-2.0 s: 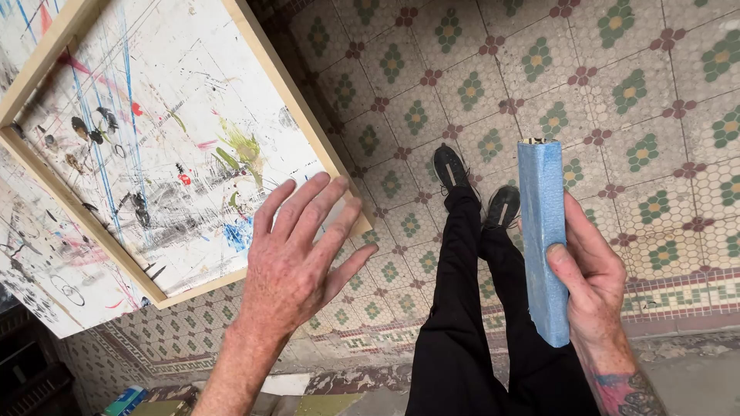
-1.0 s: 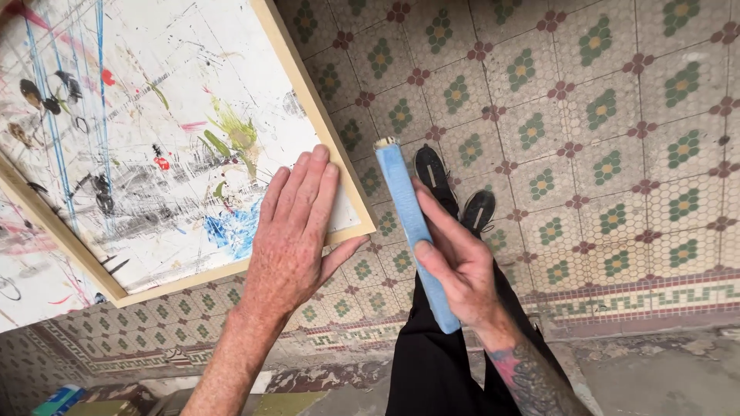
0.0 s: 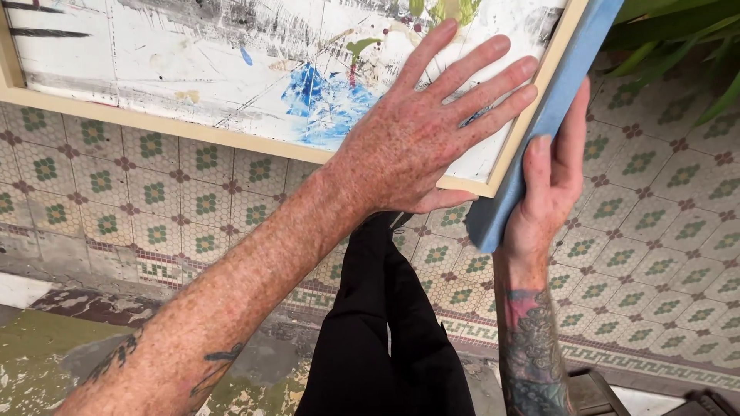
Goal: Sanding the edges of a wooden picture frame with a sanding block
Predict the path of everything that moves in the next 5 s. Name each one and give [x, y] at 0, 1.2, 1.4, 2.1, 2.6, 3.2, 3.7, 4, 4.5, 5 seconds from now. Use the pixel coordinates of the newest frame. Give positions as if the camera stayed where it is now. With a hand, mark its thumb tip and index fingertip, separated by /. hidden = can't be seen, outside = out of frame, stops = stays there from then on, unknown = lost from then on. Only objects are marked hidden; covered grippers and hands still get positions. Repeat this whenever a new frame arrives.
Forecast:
blue sanding block: [547, 119] [505, 202] [545, 116] [530, 159] [540, 132] [509, 189] [527, 152] [537, 123] [491, 207] [539, 69]
left hand: [461, 200]/[535, 85] [470, 203]/[536, 87] [478, 204]/[537, 92] [478, 203]/[540, 89] [483, 203]/[539, 87] [479, 203]/[535, 89] [474, 203]/[538, 88] [488, 203]/[537, 98] [486, 206]/[524, 99] [478, 203]/[508, 100]
right hand: [539, 141]/[584, 86] [513, 200]/[552, 153] [541, 135]/[584, 81] [525, 173]/[564, 125] [534, 146]/[577, 96] [508, 197]/[542, 156] [520, 166]/[558, 120] [531, 138]/[566, 92] [480, 226]/[512, 188] [515, 102]/[560, 51]

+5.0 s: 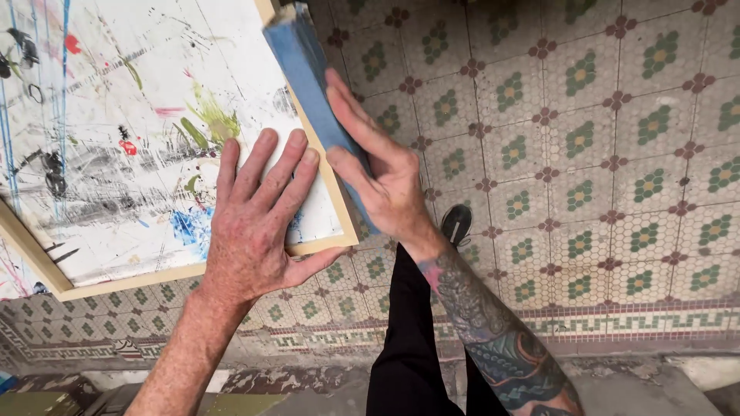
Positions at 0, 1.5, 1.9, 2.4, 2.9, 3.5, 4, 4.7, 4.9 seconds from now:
blue sanding block: [326, 119] [366, 229] [408, 308] [465, 317] [483, 313] [469, 311] [360, 216] [317, 139] [373, 245]
left hand: [347, 252]/[315, 157] [344, 251]/[313, 160] [342, 258]/[321, 175] [335, 276]/[347, 283] [346, 292]/[322, 301] [361, 254]/[360, 251] [342, 247]/[295, 134] [349, 242]/[287, 119] [345, 246]/[285, 128]
right hand: [329, 153]/[332, 96] [368, 252]/[375, 211] [408, 327]/[415, 290] [465, 333]/[474, 294] [489, 344]/[488, 301] [469, 330]/[480, 288] [354, 238]/[376, 171] [319, 170]/[333, 99] [361, 263]/[400, 200]

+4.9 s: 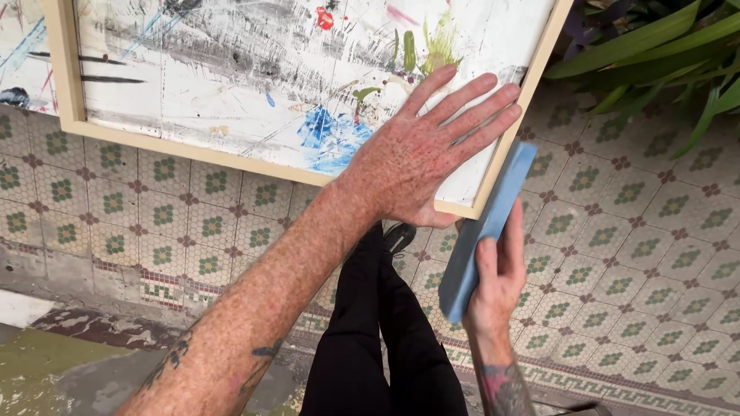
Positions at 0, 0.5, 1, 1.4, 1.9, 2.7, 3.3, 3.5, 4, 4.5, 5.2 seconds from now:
blue sanding block: [487, 232] [531, 126] [481, 234] [472, 252] [507, 169] [532, 129] [487, 217] [510, 168] [470, 245] [504, 139] [475, 192]
left hand: [452, 224]/[519, 111] [449, 224]/[518, 109] [445, 222]/[515, 108] [448, 224]/[515, 112] [450, 221]/[512, 110] [451, 222]/[517, 108] [449, 221]/[513, 107] [448, 225]/[512, 109] [446, 228]/[509, 114] [477, 226]/[505, 114] [472, 224]/[501, 110]
right hand: [486, 243]/[518, 206] [525, 145]/[562, 101] [476, 247]/[508, 208] [471, 259]/[500, 223] [503, 177]/[536, 142] [518, 154]/[558, 115] [482, 225]/[514, 192] [501, 179]/[540, 145] [465, 253]/[495, 225] [489, 162]/[523, 126] [460, 216]/[494, 189]

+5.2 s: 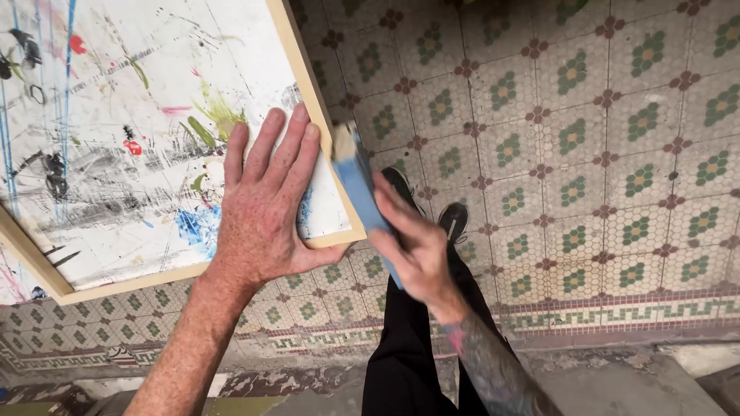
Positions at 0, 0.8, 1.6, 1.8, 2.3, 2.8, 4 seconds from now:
blue sanding block: [369, 206] [367, 216] [475, 314] [469, 318] [476, 310] [470, 298] [365, 197]
left hand: [357, 250]/[314, 131] [352, 260]/[310, 137] [318, 253]/[356, 248] [373, 296]/[385, 278] [347, 258]/[346, 197] [355, 242]/[362, 248] [356, 239]/[298, 114]
right hand: [374, 233]/[380, 197] [370, 242]/[374, 208] [475, 333]/[482, 300] [469, 338]/[474, 303] [476, 328]/[482, 295] [472, 312]/[482, 273] [357, 234]/[389, 166]

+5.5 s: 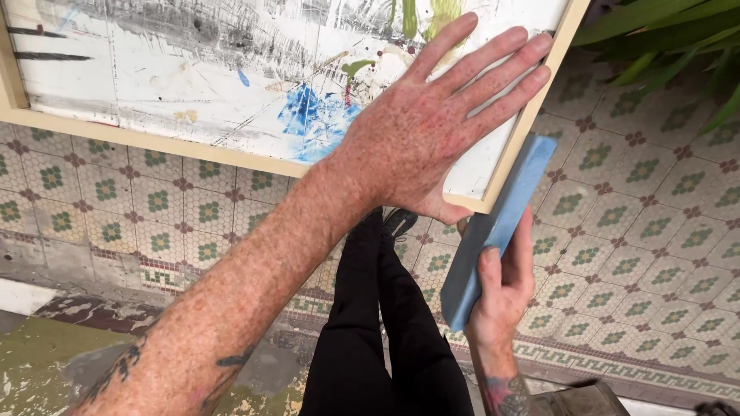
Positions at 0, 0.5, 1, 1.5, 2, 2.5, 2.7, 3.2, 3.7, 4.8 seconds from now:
blue sanding block: [498, 232] [549, 132] [560, 121] [505, 219] [521, 186] [572, 84] [494, 234] [515, 185] [567, 88] [489, 195]
left hand: [469, 221]/[548, 72] [468, 210]/[548, 70] [469, 212]/[549, 73] [461, 221]/[550, 74] [461, 216]/[550, 73] [463, 214]/[549, 69] [456, 222]/[543, 75] [466, 219]/[544, 79] [475, 209]/[541, 72] [485, 222]/[530, 74]
right hand: [492, 252]/[527, 213] [540, 155]/[583, 104] [550, 139]/[600, 89] [495, 245]/[535, 196] [509, 206]/[556, 161] [564, 99]/[617, 38] [489, 253]/[524, 209] [502, 203]/[543, 165] [557, 100]/[611, 42] [472, 224]/[516, 187]

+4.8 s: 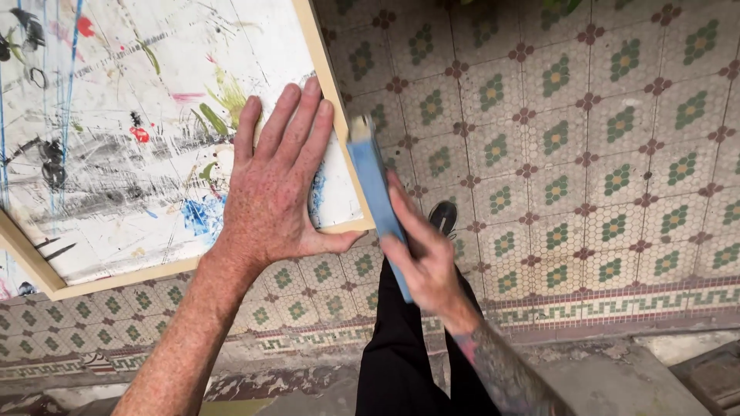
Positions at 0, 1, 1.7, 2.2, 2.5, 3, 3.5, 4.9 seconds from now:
blue sanding block: [380, 209] [340, 93] [432, 318] [461, 299] [459, 295] [448, 268] [354, 111] [389, 234]
left hand: [367, 242]/[329, 108] [367, 241]/[320, 113] [363, 246]/[354, 149] [376, 278]/[373, 277] [365, 236]/[366, 203] [368, 241]/[372, 169] [372, 225]/[320, 101] [359, 232]/[302, 102]
right hand: [385, 238]/[395, 193] [348, 137]/[348, 76] [436, 337]/[438, 302] [465, 317]/[466, 279] [464, 313]/[467, 276] [454, 288]/[459, 246] [349, 124]/[364, 53] [382, 260]/[413, 203]

